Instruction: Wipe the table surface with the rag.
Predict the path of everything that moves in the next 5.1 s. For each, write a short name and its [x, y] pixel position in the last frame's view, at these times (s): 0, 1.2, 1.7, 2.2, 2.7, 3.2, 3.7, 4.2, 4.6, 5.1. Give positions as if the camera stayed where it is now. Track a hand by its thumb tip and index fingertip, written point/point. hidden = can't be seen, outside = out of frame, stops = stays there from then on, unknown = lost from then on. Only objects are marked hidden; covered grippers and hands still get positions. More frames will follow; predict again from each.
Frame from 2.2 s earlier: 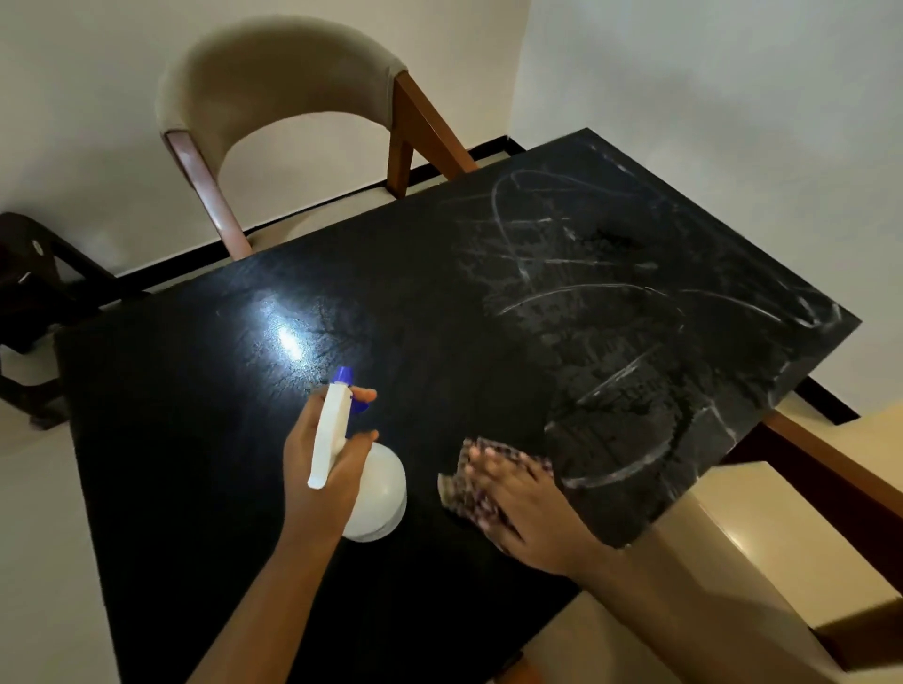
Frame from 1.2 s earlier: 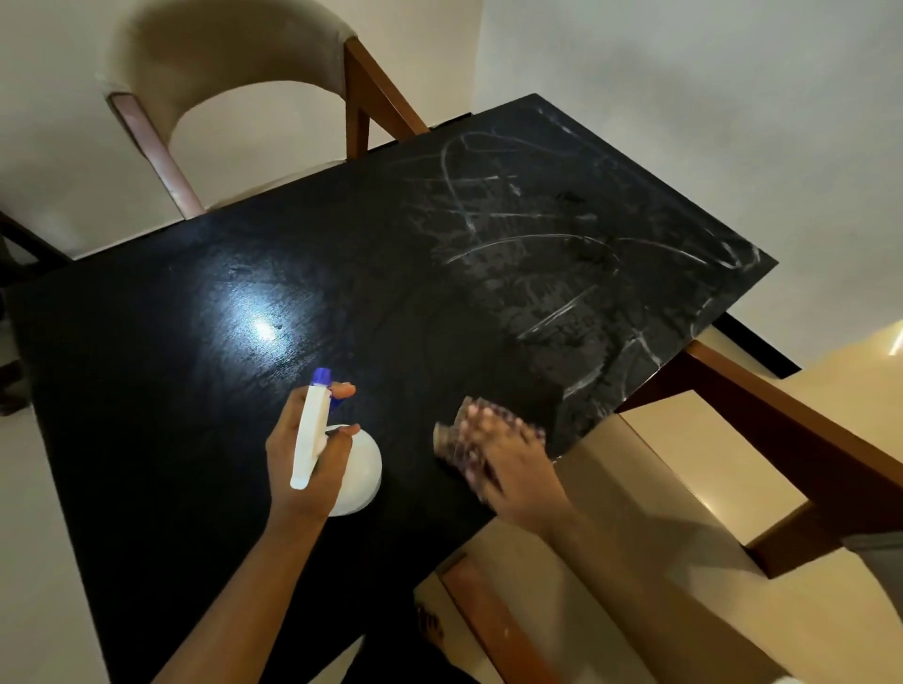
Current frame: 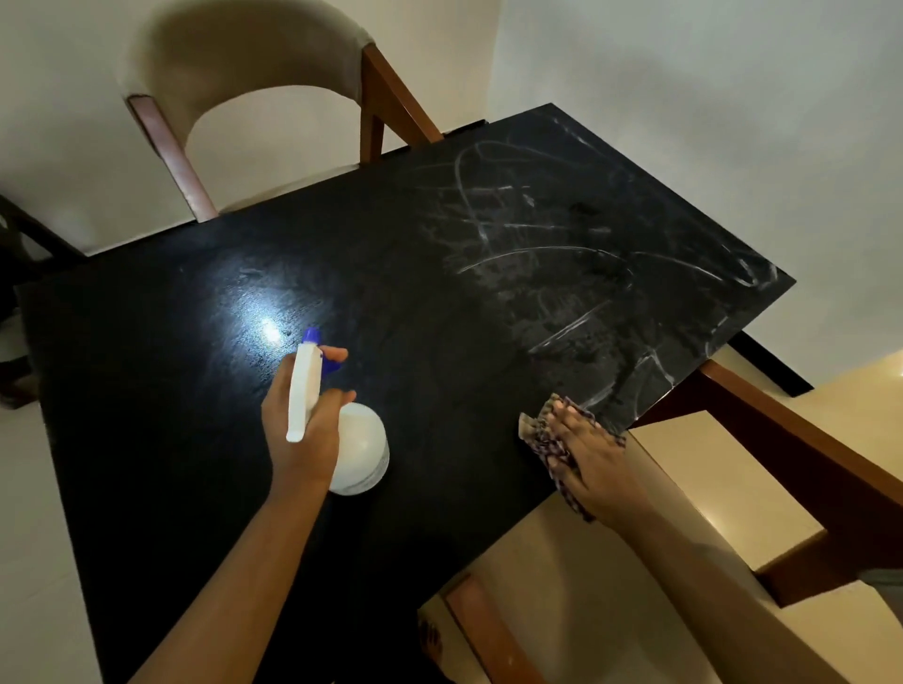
white spray bottle with blue nozzle: [339, 423] [286, 242] [306, 299] [387, 563] outside outside outside outside outside [830, 480]
checkered rag: [562, 446] [349, 186] [438, 299] [615, 523] outside outside outside outside [901, 368] [745, 287]
left hand: [343, 391]/[343, 352] [300, 212]/[277, 186] [313, 269]/[309, 231] [399, 504]/[416, 467] outside/[522, 683] outside outside outside [882, 521]/[879, 477] [760, 439]/[784, 422]
right hand: [554, 456]/[553, 408] [328, 183]/[338, 165] [428, 303]/[433, 270] [604, 506]/[594, 507] outside outside outside outside [895, 349]/[875, 351] [741, 280]/[716, 278]

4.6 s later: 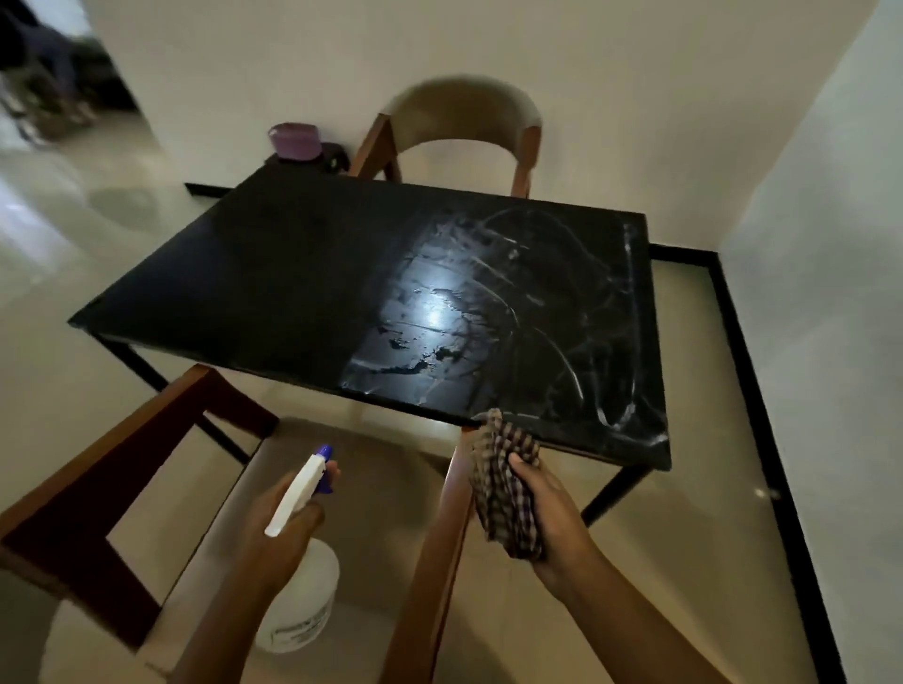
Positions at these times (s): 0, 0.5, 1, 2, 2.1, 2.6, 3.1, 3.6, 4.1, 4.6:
white spray bottle with blue nozzle: [303, 557] [357, 493] [340, 466] [335, 411] [334, 398] [342, 394] [346, 373] [351, 310] [372, 270] [382, 252]
checkered rag: [505, 485] [498, 353] [373, 394] [402, 383] [387, 354] [422, 387] [417, 333] [414, 266] [426, 251] [445, 279]
left hand: [316, 513]/[339, 476] [368, 437]/[373, 424] [332, 437]/[334, 423] [332, 382]/[311, 374] [328, 386]/[316, 349] [330, 373]/[303, 369] [334, 353]/[319, 344] [348, 293]/[343, 273] [368, 256]/[362, 237] [378, 247]/[378, 213]
right hand: [510, 460]/[495, 449] [489, 340]/[481, 330] [390, 402]/[358, 399] [418, 397]/[385, 385] [402, 364]/[377, 352] [439, 400]/[408, 390] [430, 348]/[407, 334] [415, 280]/[407, 267] [430, 262]/[418, 252] [457, 289]/[436, 280]

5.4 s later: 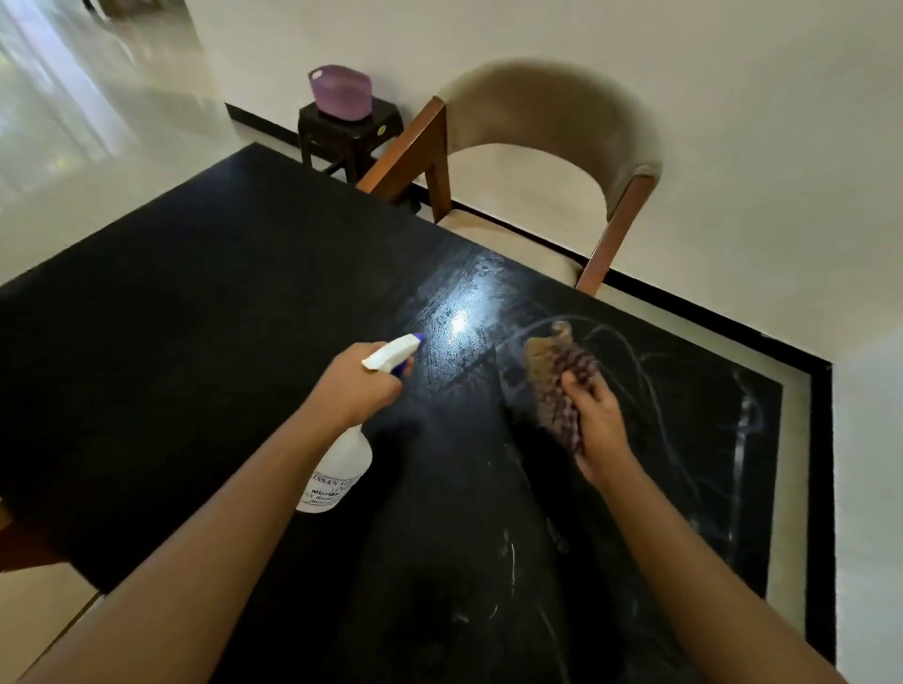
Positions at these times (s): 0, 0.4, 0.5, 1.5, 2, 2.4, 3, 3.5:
white spray bottle with blue nozzle: [348, 437] [371, 388] [368, 368] [382, 317] [377, 326] stops
checkered rag: [560, 386] [517, 358] [468, 383] [479, 253] [511, 335] [514, 286] [468, 253] [542, 275]
left hand: [398, 390]/[407, 375] [405, 341]/[418, 317] [380, 340]/[403, 302] [390, 295]/[385, 256] [381, 306]/[377, 267] [383, 306]/[369, 268] [381, 306]/[370, 275] [380, 307]/[369, 281]
right hand: [557, 375]/[555, 360] [523, 373]/[519, 341] [481, 398]/[463, 368] [473, 267]/[479, 244] [517, 353]/[505, 324] [504, 305]/[510, 277] [458, 268]/[465, 244] [530, 287]/[541, 265]

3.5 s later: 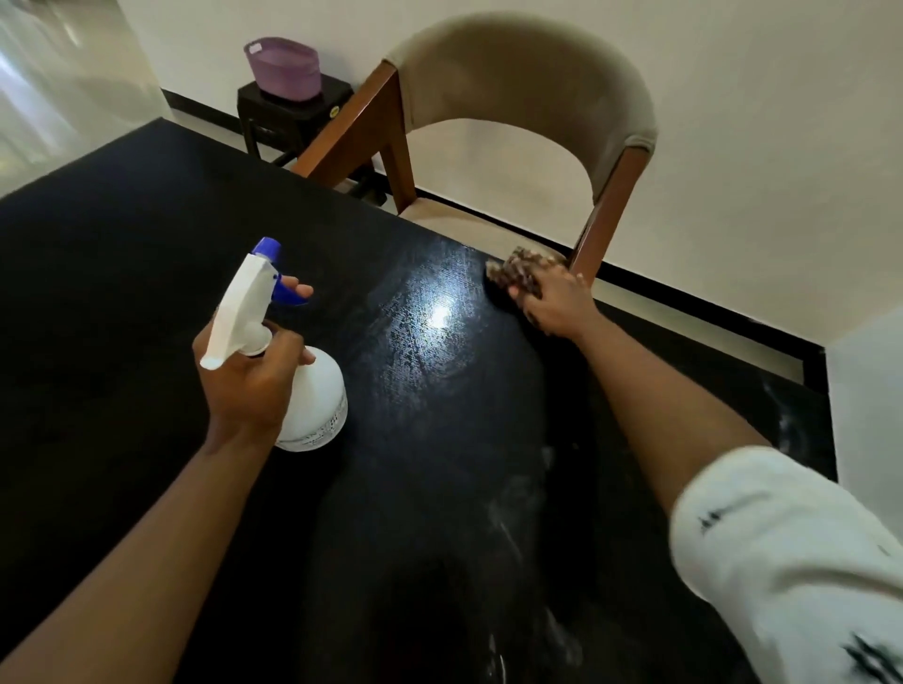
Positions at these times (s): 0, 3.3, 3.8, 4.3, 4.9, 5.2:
white spray bottle with blue nozzle: [293, 361] hidden hidden hidden outside outside
checkered rag: [522, 274] outside outside [479, 618] [494, 508] outside
right hand: [508, 289]/[520, 260] outside outside [495, 674]/[461, 584] [508, 545]/[472, 486] outside

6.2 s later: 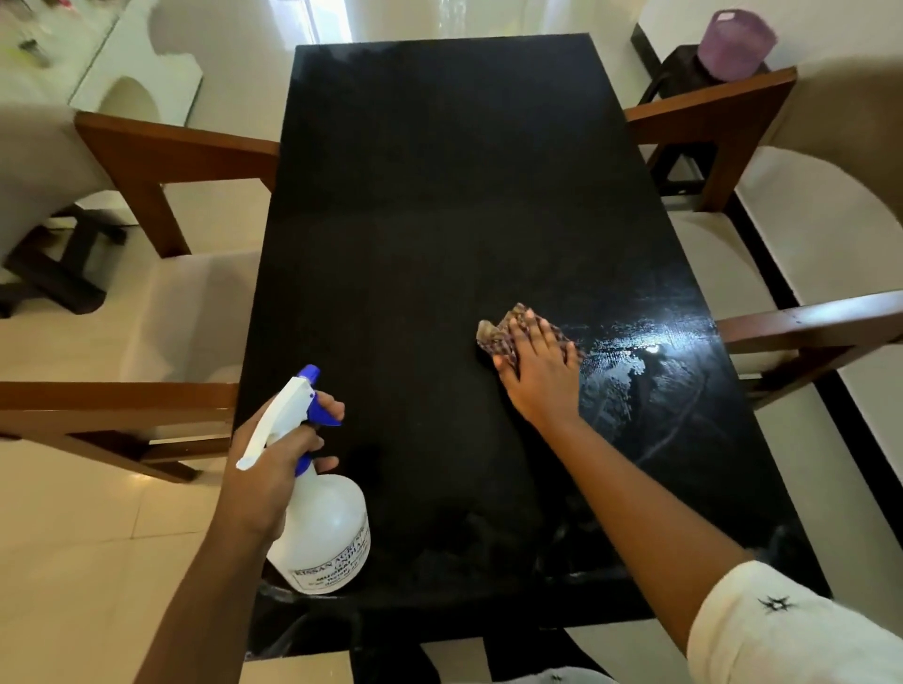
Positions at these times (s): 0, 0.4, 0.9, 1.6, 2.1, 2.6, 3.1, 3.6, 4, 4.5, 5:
white spray bottle with blue nozzle: [310, 487] [370, 466] [418, 464] [338, 525] [311, 560] [314, 573] [308, 575] [367, 566] [497, 577] [520, 523] [526, 479]
checkered rag: [515, 336] [504, 414] [498, 454] [407, 464] [413, 448] [494, 437] [467, 442] [499, 445] [780, 427] [576, 434] [594, 439]
left hand: [325, 433]/[334, 402] [386, 416]/[402, 384] [414, 414]/[437, 381] [323, 463]/[331, 420] [318, 492]/[318, 454] [325, 514]/[332, 471] [319, 508]/[327, 474] [378, 503]/[398, 468] [542, 511]/[570, 500] [532, 463]/[562, 446] [527, 433]/[555, 408]
right hand: [499, 357]/[515, 323] [506, 440]/[498, 396] [496, 488]/[477, 442] [408, 499]/[390, 457] [401, 480]/[392, 433] [489, 462]/[488, 415] [467, 464]/[460, 418] [495, 470]/[481, 426] [782, 413]/[781, 396] [577, 469]/[560, 426] [610, 473]/[593, 435]

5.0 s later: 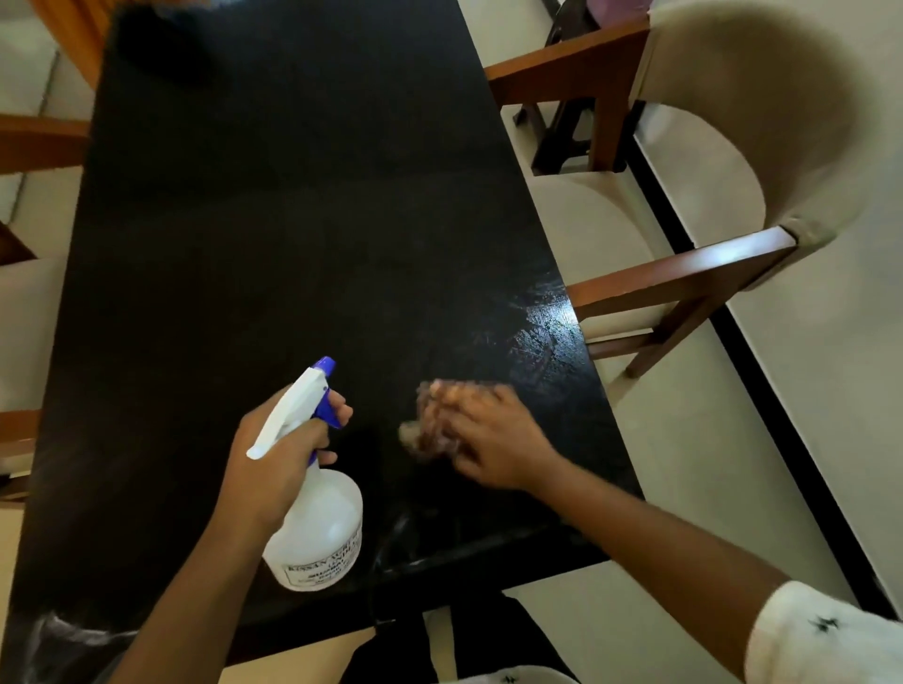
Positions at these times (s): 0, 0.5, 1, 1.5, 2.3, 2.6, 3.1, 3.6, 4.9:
white spray bottle with blue nozzle: [312, 482] [363, 450] [374, 436] [378, 453] [420, 471] [436, 549] outside outside outside
checkered rag: [439, 420] [514, 421] [528, 421] [437, 409] [538, 326] [578, 416] [757, 560] [616, 498] [495, 547]
left hand: [320, 432]/[346, 402] [371, 406]/[396, 379] [381, 389]/[403, 358] [380, 405]/[404, 375] [435, 416]/[452, 386] [457, 486]/[479, 461] [530, 661]/[556, 653] [505, 646]/[525, 640] [392, 664]/[397, 629]
right hand: [453, 453]/[440, 416] [523, 447]/[503, 398] [534, 450]/[507, 404] [442, 438]/[419, 396] [539, 342]/[536, 304] [590, 437]/[578, 396] [763, 546]/[746, 518] [589, 521]/[593, 471] [505, 597]/[467, 538]

